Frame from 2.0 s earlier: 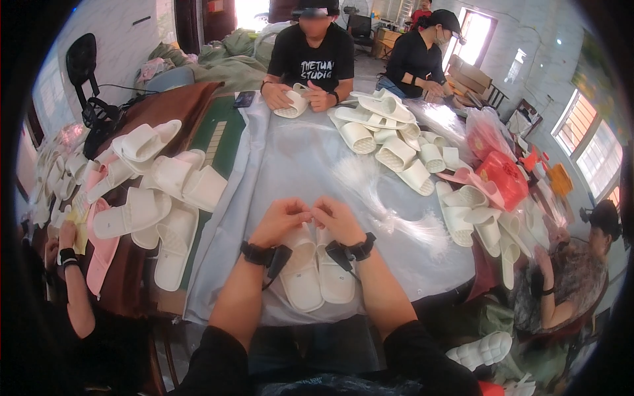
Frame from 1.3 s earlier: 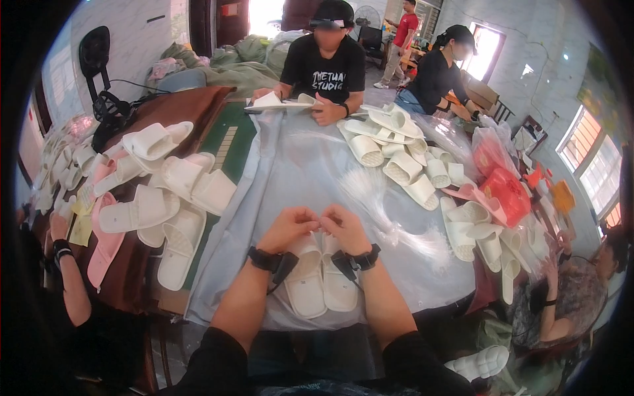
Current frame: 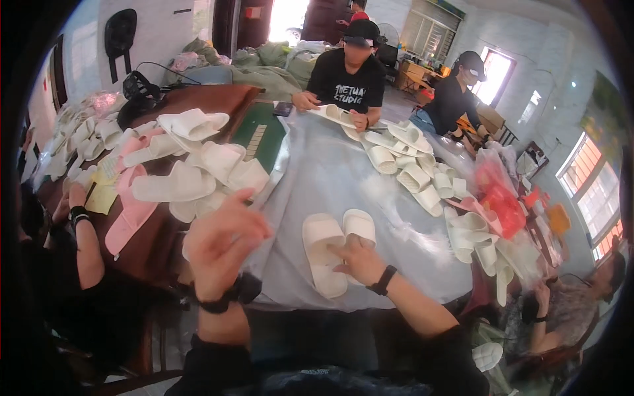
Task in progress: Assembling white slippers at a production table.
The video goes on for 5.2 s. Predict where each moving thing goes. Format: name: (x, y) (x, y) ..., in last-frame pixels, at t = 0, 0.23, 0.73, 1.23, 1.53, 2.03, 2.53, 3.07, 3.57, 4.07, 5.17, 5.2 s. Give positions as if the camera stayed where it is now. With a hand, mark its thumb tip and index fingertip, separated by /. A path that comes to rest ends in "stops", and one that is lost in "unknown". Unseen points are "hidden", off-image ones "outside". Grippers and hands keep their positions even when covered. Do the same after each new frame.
white slipper: (324, 254) (325, 254) (472, 185) (471, 209) (471, 222) stops
white slipper: (360, 241) (359, 237) (491, 185) (493, 204) (494, 215) stops
white slipper: (174, 185) (174, 185) (174, 185) (174, 185) (174, 185) (174, 185) (173, 170) (153, 98) (340, 187) (385, 245) (351, 250) (351, 250)
white slipper: (155, 150) (155, 150) (155, 150) (155, 150) (155, 150) (155, 150) (155, 150) (172, 149) (351, 232) (349, 227) (314, 245) (315, 244)
left hand: (262, 236)/(254, 233) (226, 305)/(223, 303) (279, 302)/(278, 297) (300, 309)/(303, 305) (298, 330)/(296, 328) (223, 226)/(220, 207) (173, 168)/(175, 156) (135, 96)/(136, 86) (332, 199)/(327, 198) (379, 242)/(381, 224) (308, 235)/(321, 216) (309, 235)/(321, 216)
right hand: (335, 272)/(331, 250) (332, 257)/(340, 235) (469, 189)/(478, 189) (404, 62)/(412, 20) (293, 217)/(273, 209) (350, 271)/(347, 279) (368, 272)/(362, 280) (362, 275)/(354, 281) (412, 270)/(404, 271) (401, 262)/(395, 262) (372, 252)/(372, 251) (375, 252)/(375, 251)

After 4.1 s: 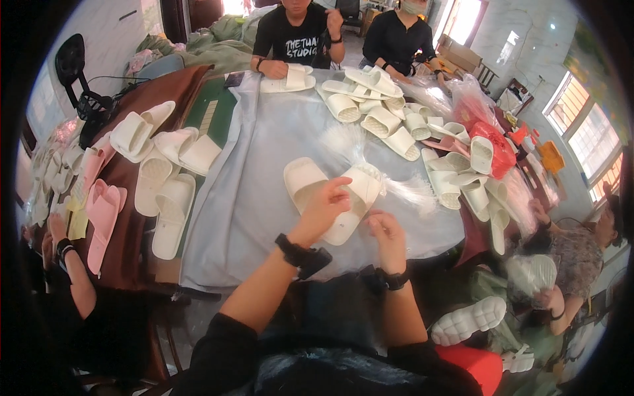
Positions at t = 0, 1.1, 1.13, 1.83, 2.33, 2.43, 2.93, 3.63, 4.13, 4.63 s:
white slipper: (354, 203) (319, 214) stops
white slipper: (308, 190) (278, 215) stops
left hand: (345, 201)/(344, 181) (269, 207)/(278, 184) (270, 207)/(279, 184) (281, 255)/(287, 244) (289, 243)/(296, 229) (296, 239)/(303, 226) (305, 226)/(316, 214) (273, 243)/(277, 232) (269, 246)/(273, 235) (310, 251)/(317, 232)
right hand: (373, 221)/(368, 221) (342, 213)/(342, 212) (345, 212)/(346, 211) (327, 260)/(326, 256) (326, 255)/(326, 253) (325, 255)/(325, 253) (324, 237)/(329, 239) (332, 253)/(338, 255) (337, 256)/(340, 256) (339, 253)/(341, 253)

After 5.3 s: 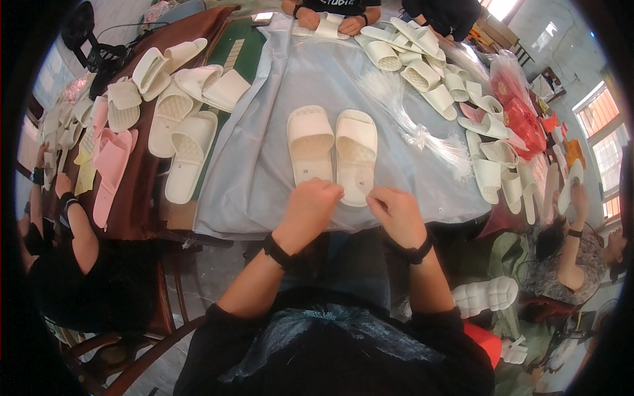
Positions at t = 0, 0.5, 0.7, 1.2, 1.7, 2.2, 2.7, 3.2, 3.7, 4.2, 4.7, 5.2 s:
white slipper: (356, 157) (355, 157) (354, 156) (354, 156) (356, 153) (355, 153) (356, 155) (356, 151) (354, 153) (355, 171) stops
left hand: (338, 197)/(338, 192) (331, 197)/(332, 193) (326, 194)/(326, 192) (311, 178)/(312, 174) (283, 117)/(282, 107) (293, 115)/(289, 110) (321, 104)/(320, 105) (320, 110)/(324, 106) (327, 113)/(326, 112) (321, 96)/(321, 98) (318, 100)/(318, 100) (326, 107)/(326, 106)
right hand: (372, 200)/(376, 202) (365, 196)/(369, 198) (364, 194)/(368, 197) (351, 183)/(356, 184) (343, 158)/(348, 160) (340, 159)/(343, 161) (339, 161)/(343, 162) (339, 158)/(342, 158) (337, 163)/(342, 163) (348, 104)/(352, 95) (331, 98)/(330, 99) (335, 98)/(337, 102)

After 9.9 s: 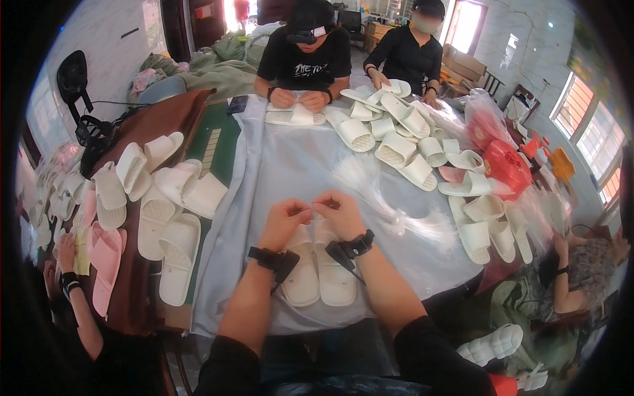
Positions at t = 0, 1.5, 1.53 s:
white slipper: (335, 266) (339, 254) (336, 255)
right hand: (316, 206)/(316, 203) (336, 279)/(328, 265) (331, 281)/(322, 267)

